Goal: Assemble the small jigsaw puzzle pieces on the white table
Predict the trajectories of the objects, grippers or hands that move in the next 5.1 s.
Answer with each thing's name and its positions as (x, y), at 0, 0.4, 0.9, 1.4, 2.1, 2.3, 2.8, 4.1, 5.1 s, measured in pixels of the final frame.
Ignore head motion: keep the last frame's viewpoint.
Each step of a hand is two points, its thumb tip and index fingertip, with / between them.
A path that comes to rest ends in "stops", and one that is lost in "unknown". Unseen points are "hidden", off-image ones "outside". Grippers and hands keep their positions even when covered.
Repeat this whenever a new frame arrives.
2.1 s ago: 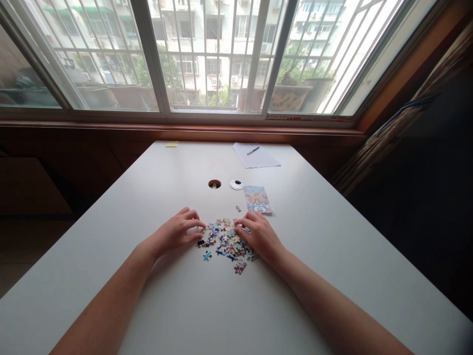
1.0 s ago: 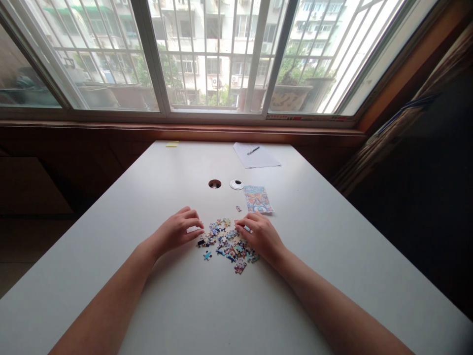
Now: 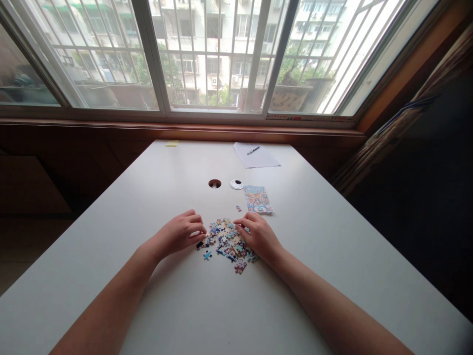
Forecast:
tan patterned puzzle piece: hidden hidden hidden hidden (218, 240) (214, 234) (202, 228) (198, 223) (200, 224)
left hand: (205, 236)/(207, 237) (205, 231)/(205, 233) (204, 229)/(209, 228) (214, 244)/(222, 240) (215, 239)/(217, 241) (212, 234)/(214, 235) (201, 227)/(204, 230) (192, 220)/(201, 221) (196, 222)/(205, 223)
right hand: (237, 226)/(233, 224) (236, 229)/(232, 228) (233, 236)/(227, 231) (232, 238)/(226, 233) (228, 244)/(225, 242) (228, 246)/(222, 241) (228, 251)/(223, 248) (226, 247)/(223, 245) (244, 228)/(240, 228)

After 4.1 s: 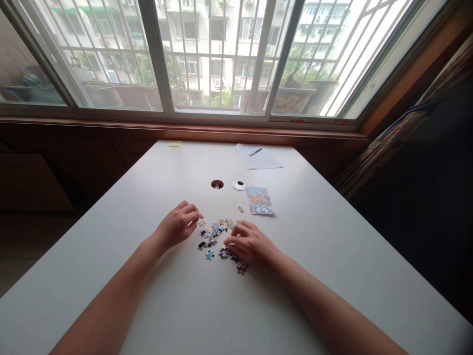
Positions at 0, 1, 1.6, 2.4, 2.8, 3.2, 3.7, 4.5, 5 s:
multicolored puzzle piece: hidden hidden (241, 240) (254, 224) (258, 236) (258, 236) hidden hidden hidden
left hand: (195, 220)/(203, 220) (199, 222)/(207, 223) (202, 224)/(211, 226) stops
right hand: (228, 247)/(226, 245) (246, 229)/(243, 229) (243, 244)/(241, 242) (256, 220)/(256, 225) (260, 228)/(258, 230) (260, 238)/(258, 239) (253, 242)/(252, 240) (252, 243)/(246, 237) (251, 243)/(247, 242)

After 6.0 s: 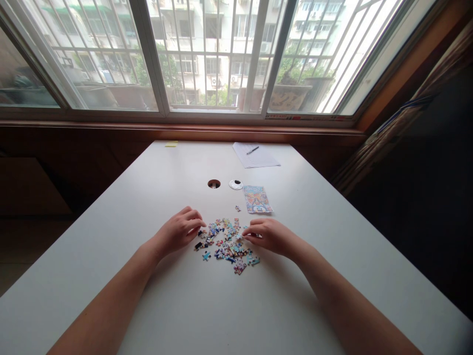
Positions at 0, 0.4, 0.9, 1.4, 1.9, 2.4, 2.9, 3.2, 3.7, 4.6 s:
right hand: (247, 238)/(244, 239) (254, 234)/(252, 237) (255, 235)/(253, 237) (249, 251)/(245, 248) (251, 245)/(249, 244) (243, 254)/(239, 247) (242, 252)/(244, 250) (248, 232)/(249, 236) (243, 243)/(241, 240) (240, 241)/(240, 242)

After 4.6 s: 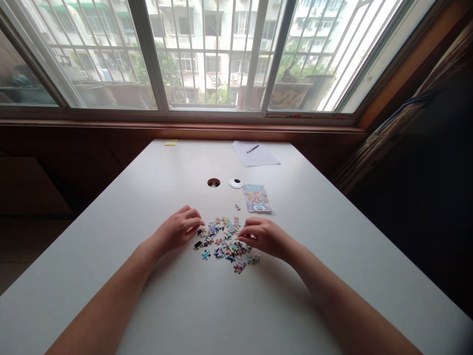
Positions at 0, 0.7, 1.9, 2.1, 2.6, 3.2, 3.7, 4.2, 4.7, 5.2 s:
teal joined puzzle pieces: (253, 259) (253, 259) (252, 256) (251, 254) (248, 251) (247, 249) hidden hidden hidden hidden
left hand: (198, 226)/(206, 228) (198, 225)/(206, 227) (197, 223)/(204, 218) (198, 223)/(204, 218) (198, 223)/(205, 218) (199, 223)/(205, 218) (198, 223)/(204, 218) (215, 239)/(221, 236) (225, 252)/(226, 245) (225, 252)/(226, 245)
right hand: (240, 239)/(240, 241) (254, 222)/(252, 224) (259, 252)/(256, 252) (260, 248)/(257, 247) (256, 244)/(258, 245) (256, 240)/(257, 240) (245, 274)/(236, 266) (244, 263)/(234, 252) stops

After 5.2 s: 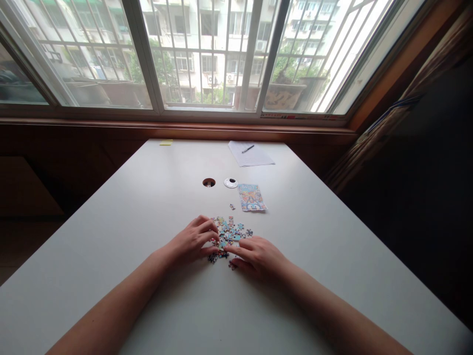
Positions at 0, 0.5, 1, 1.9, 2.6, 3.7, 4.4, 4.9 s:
light blue puzzle piece: (217, 243) (204, 231) (198, 221) hidden (194, 219) stops
left hand: (219, 250)/(219, 243) (205, 235)/(206, 229) (194, 224)/(194, 219) (212, 243)/(212, 236) (221, 255)/(220, 245) (218, 252)/(219, 245) stops
right hand: (234, 261)/(225, 249) (238, 252)/(231, 245) (240, 252)/(235, 246) (237, 254)/(235, 247) (235, 255)/(232, 247) (237, 253)/(233, 248) (238, 251)/(233, 245) (236, 255)/(232, 248)

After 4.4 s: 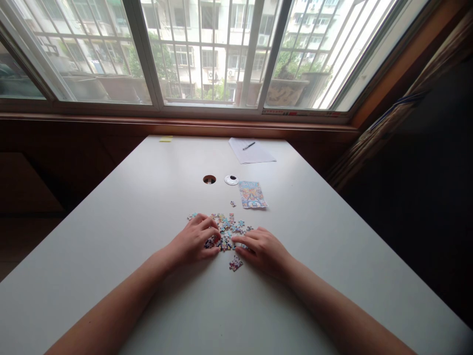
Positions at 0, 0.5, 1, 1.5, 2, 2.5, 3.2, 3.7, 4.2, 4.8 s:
right hand: (239, 248)/(233, 242) (237, 251)/(232, 245) (236, 251)/(232, 243) (236, 251)/(233, 243) (236, 251)/(233, 243) (236, 250)/(234, 244) (236, 250)/(234, 244) (238, 250)/(235, 243) (242, 255)/(236, 255) (241, 254)/(237, 251)

